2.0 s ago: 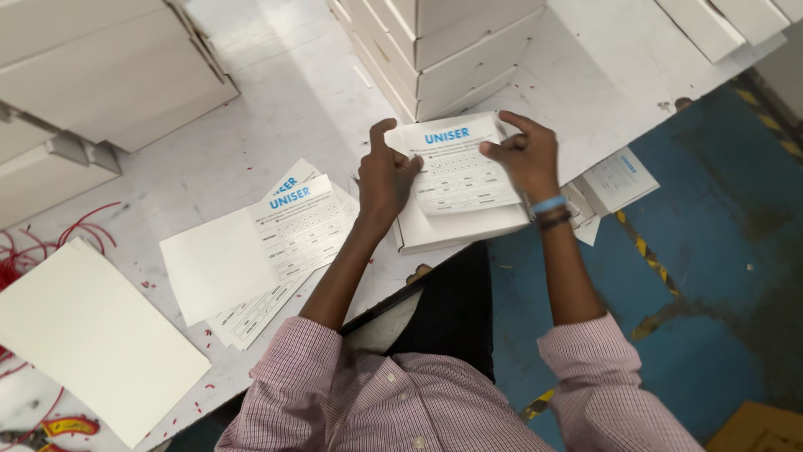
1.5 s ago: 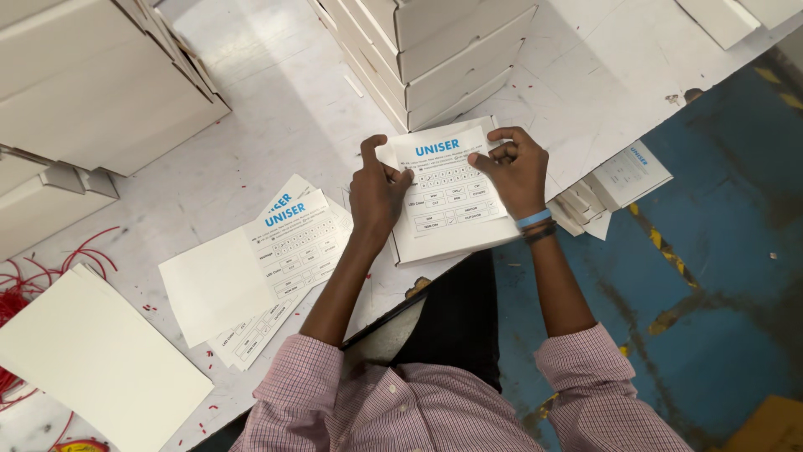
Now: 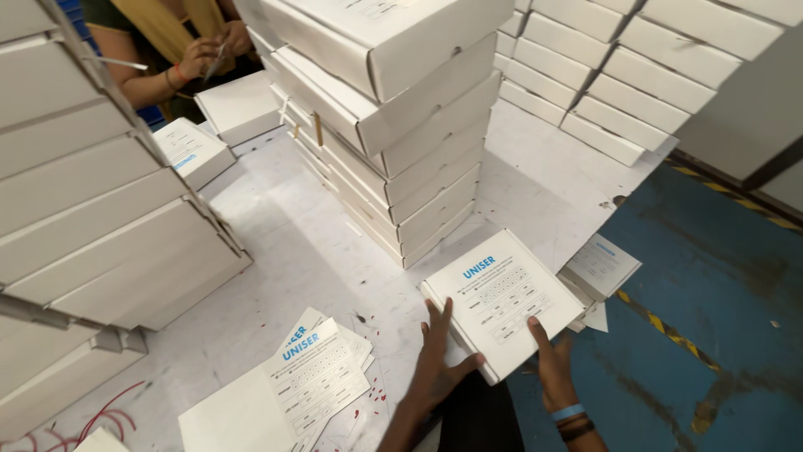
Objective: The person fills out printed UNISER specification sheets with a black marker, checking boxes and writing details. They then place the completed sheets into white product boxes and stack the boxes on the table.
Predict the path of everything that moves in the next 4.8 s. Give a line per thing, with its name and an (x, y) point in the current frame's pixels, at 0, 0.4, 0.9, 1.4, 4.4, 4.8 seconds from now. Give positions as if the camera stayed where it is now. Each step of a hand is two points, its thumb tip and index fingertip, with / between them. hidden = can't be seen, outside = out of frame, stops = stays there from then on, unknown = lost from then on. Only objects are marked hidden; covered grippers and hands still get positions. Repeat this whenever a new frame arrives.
UNISER specification label: (497, 295) (546, 234) (490, 161) (486, 157) hidden hidden
flat white product box: (502, 304) (550, 243) (500, 163) (497, 161) hidden hidden
glossy white label backing sheet: (238, 417) (238, 417) (238, 417) (238, 417) (238, 417) (259, 410)
blank white backing sheet: (100, 442) (100, 442) (100, 442) (100, 442) outside outside
left hand: (482, 357)/(444, 301) (462, 375)/(459, 351) (464, 368)/(459, 349) (462, 370)/(459, 352) outside (271, 395)/(211, 396)
right hand: (532, 319)/(564, 324) (581, 243)/(583, 245) (497, 160)/(544, 162) (476, 173)/(512, 161) unknown

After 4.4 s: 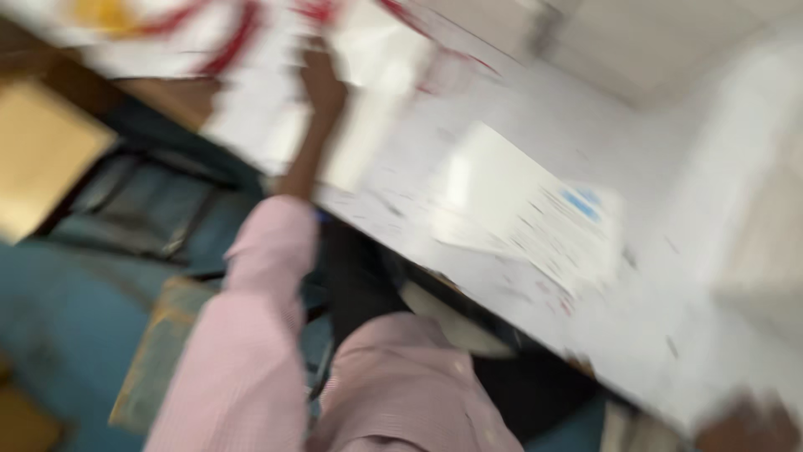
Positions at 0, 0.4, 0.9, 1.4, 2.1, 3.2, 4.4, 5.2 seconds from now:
UNISER specification label: (558, 235) (558, 235) (554, 226) (571, 312) (526, 333) (698, 323) outside outside
glossy white label backing sheet: (489, 188) (492, 191) (517, 220) (521, 297) (534, 353) (534, 264) outside outside
left hand: (359, 83)/(336, 21) (487, 188)/(475, 135) (497, 237)/(506, 189) (541, 259)/(559, 226) (536, 349)/(537, 335) (602, 346)/(596, 324) outside (622, 441)/(648, 412)

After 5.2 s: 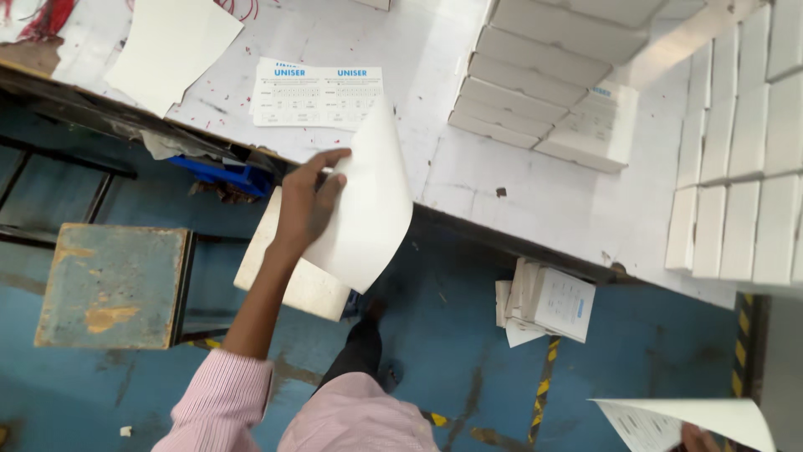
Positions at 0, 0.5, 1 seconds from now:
UNISER specification label: (678, 423) (680, 335) (736, 300)
glossy white label backing sheet: (364, 201) (418, 114) (403, 125)
left hand: (345, 178)/(348, 153) (401, 92)/(403, 66) (427, 154)/(421, 145)
right hand: (687, 397)/(684, 384) (709, 364)/(705, 351) (783, 355)/(788, 346)

